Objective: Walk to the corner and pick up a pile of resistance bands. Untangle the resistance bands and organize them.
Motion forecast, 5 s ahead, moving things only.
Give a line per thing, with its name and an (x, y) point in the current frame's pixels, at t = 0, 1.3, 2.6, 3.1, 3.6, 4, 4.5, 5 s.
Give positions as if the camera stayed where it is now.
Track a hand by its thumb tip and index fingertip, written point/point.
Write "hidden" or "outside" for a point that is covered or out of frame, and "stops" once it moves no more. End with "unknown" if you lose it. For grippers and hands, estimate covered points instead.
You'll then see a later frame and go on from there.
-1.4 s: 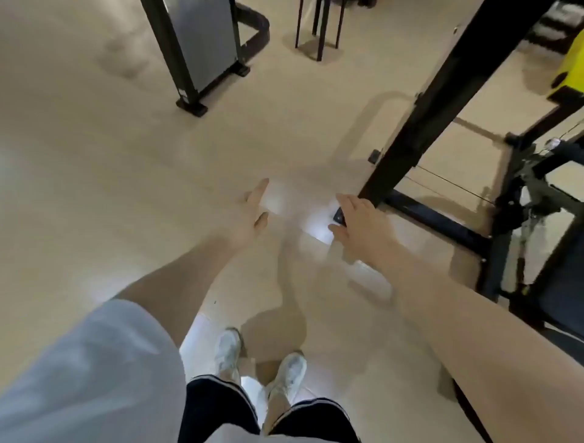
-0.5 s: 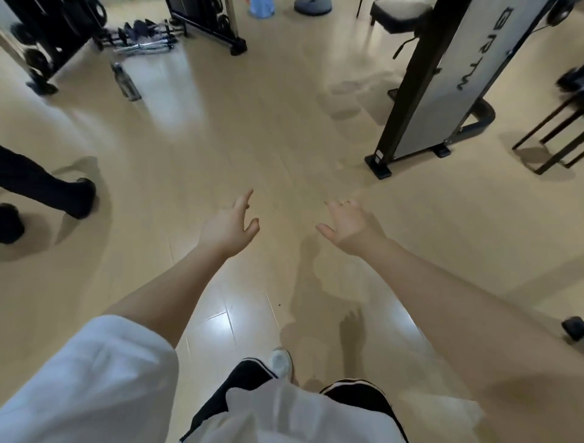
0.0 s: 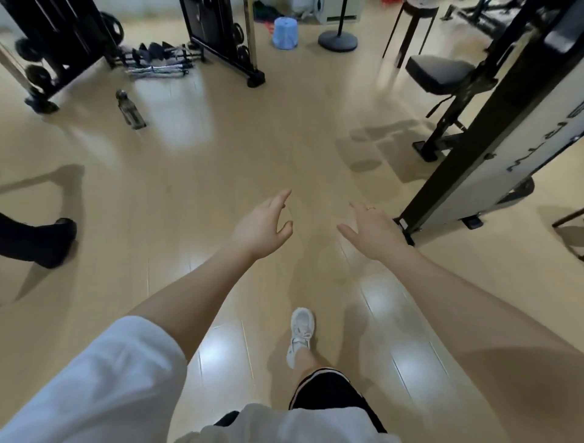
left hand: (290, 220)/(287, 186) outside outside outside outside outside outside (241, 8)/(239, 8)
right hand: (340, 223)/(354, 204) (322, 3)/(329, 2) outside outside outside outside (246, 1)/(247, 3) (245, 8)/(246, 9)

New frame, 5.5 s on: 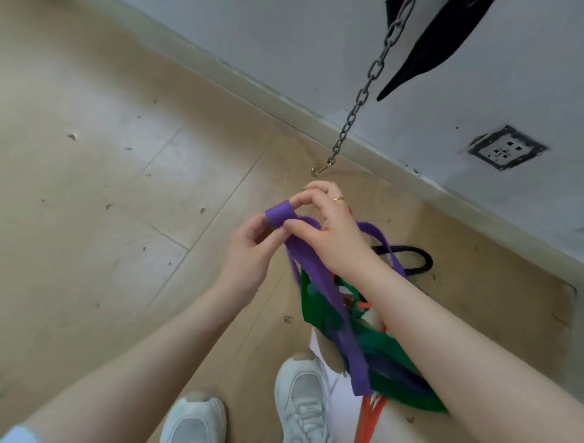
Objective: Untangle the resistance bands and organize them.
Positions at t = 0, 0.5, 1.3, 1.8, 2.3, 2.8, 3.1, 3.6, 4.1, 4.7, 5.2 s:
purple resistance band: (315, 265) (299, 284) (224, 283) outside outside (185, 410) (206, 368) (226, 322) (245, 409) outside (241, 353)
green resistance band: (365, 340) (365, 340) (365, 340) (365, 340) (365, 340) (365, 340) (365, 340) (365, 340) (310, 425) outside outside
orange resistance band: (370, 397) (370, 397) (370, 397) (370, 397) (370, 397) (370, 397) (370, 397) (370, 397) (370, 397) outside (292, 435)
black resistance band: (401, 260) (401, 260) (401, 260) (401, 260) (401, 260) (401, 260) (401, 260) (401, 260) (401, 260) outside outside
left hand: (290, 229)/(295, 215) (261, 228)/(274, 229) (200, 366)/(208, 365) unknown
right hand: (283, 220)/(287, 205) (278, 252)/(277, 251) (273, 307)/(213, 318) unknown

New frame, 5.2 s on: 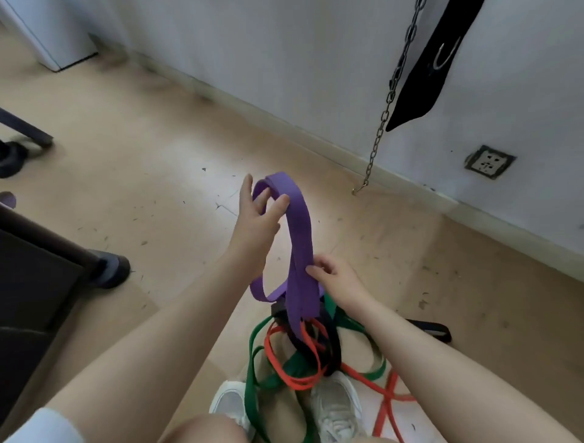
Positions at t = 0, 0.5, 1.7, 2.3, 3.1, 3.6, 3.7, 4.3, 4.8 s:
purple resistance band: (299, 251) (284, 254) (280, 247) (312, 225) (324, 221) (289, 251) (282, 242) (264, 251) (280, 273)
green resistance band: (297, 361) (297, 361) (297, 361) (314, 387) (301, 362) (300, 339) (303, 332) (327, 311) (314, 347)
orange resistance band: (324, 365) (324, 365) (344, 309) (337, 404) (321, 373) (324, 332) (318, 321) (344, 315) (296, 340)
black resistance band: (319, 338) (319, 338) (319, 338) (326, 426) (282, 379) (287, 330) (292, 318) (330, 287) (326, 330)
left hand: (285, 197)/(259, 177) (293, 268)/(280, 260) (267, 257)/(267, 251) (318, 137)/(306, 122) (307, 247)/(312, 227) (282, 231)/(285, 227) (272, 227)/(275, 221) (236, 232)/(241, 220) (260, 246)/(270, 239)
right hand: (308, 268)/(298, 266) (290, 240)/(288, 243) (398, 269)/(389, 260) (311, 254)/(310, 225) (349, 143)/(339, 142) (296, 290)/(305, 257) (302, 279)/(301, 255) (402, 281)/(401, 272) (317, 295)/(319, 280)

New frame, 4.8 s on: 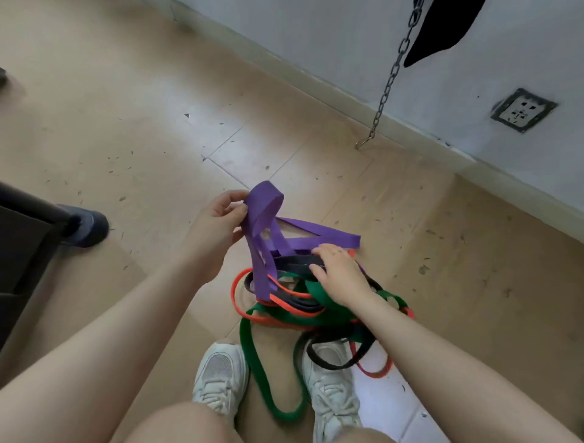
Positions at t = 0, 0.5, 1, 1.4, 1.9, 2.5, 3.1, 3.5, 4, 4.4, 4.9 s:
purple resistance band: (269, 237) (249, 236) (265, 288) (288, 341) (312, 265) (295, 240) (285, 299) (288, 382) (285, 296) (297, 245) (287, 243)
green resistance band: (306, 315) (310, 313) (329, 318) (367, 305) (343, 295) (343, 295) (343, 295) (325, 280) (296, 280) stops
orange resistance band: (287, 306) (268, 300) (325, 261) (395, 260) (375, 248) (387, 241) (403, 256) (548, 208) (363, 259) (327, 242) (327, 242)
black resistance band: (319, 297) (325, 279) (365, 314) (422, 293) (394, 284) (391, 273) (411, 318) (392, 351) (343, 301) stops
left hand: (245, 205)/(256, 197) (222, 223)/(230, 214) (230, 239)/(249, 229) (233, 248)/(245, 233) (254, 242)/(259, 231) (349, 265)/(352, 251) (355, 247)/(357, 235) (348, 185)/(340, 177) (303, 218)/(303, 215) (304, 196)/(306, 199) (283, 211)/(283, 205)
right hand: (311, 261)/(314, 244) (280, 291)/(282, 286) (417, 187)/(388, 169) (489, 263)/(479, 246) (456, 226)/(441, 224) (368, 250)/(352, 239) (409, 203)/(401, 209) unknown

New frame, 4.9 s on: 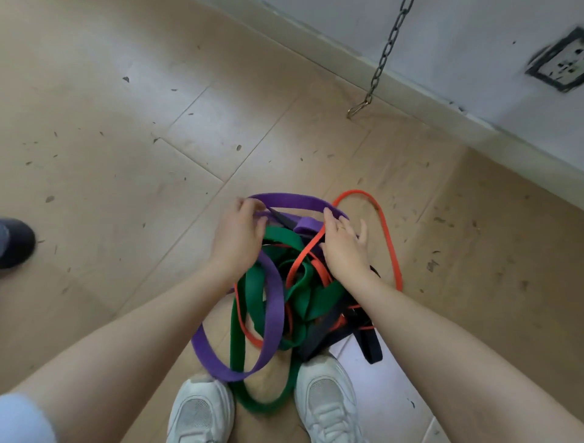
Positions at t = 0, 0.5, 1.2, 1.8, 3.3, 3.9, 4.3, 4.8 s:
purple resistance band: (269, 269) (271, 258) (243, 264) (197, 242) (200, 251) stops
green resistance band: (283, 292) (294, 293) (281, 295) (290, 281) (308, 274) (312, 274) (312, 280) (307, 275)
orange resistance band: (315, 251) (324, 261) (284, 241) (248, 252) (271, 251) (282, 261) stops
left hand: (261, 214)/(261, 204) (279, 233)/(283, 228) (250, 242)/(242, 233) (211, 215)/(201, 198) (232, 224)/(241, 223) (265, 294)/(250, 281) (261, 289)/(261, 295) (228, 256)/(236, 255)
right hand: (324, 238)/(329, 205) (360, 244)/(361, 242) (273, 245)/(281, 225) (361, 257)/(351, 249) (321, 254)/(315, 242) (306, 283)/(309, 276) (322, 292)/(322, 287) (315, 307)/(317, 288)

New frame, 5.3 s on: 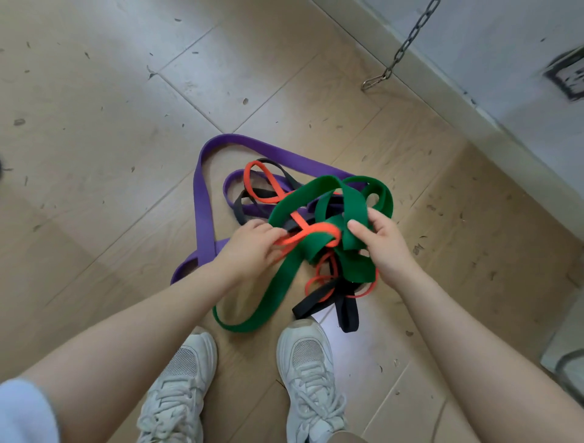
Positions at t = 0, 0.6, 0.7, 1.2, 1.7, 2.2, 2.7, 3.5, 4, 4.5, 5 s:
green resistance band: (328, 228) (343, 234) (341, 234) (363, 221) (381, 231) (416, 221) (416, 230) (497, 305) outside stops
orange resistance band: (297, 228) (273, 229) (272, 230) (283, 231) (284, 231) (326, 228) (332, 248) (396, 243) hidden hidden hidden
left hand: (281, 246)/(282, 237) (240, 270)/(251, 272) (234, 271)/(245, 274) (236, 269)/(247, 258) (258, 279)/(269, 269) (274, 250)/(281, 240) (244, 255)/(237, 262) (307, 178)/(320, 158) unknown
right hand: (349, 222)/(342, 210) (277, 238)/(264, 225) (284, 238)/(277, 236) (425, 200)/(432, 199) (321, 247)/(300, 229) (438, 206)/(441, 190) (385, 246)/(379, 210) (536, 271)/(507, 265) outside outside unknown

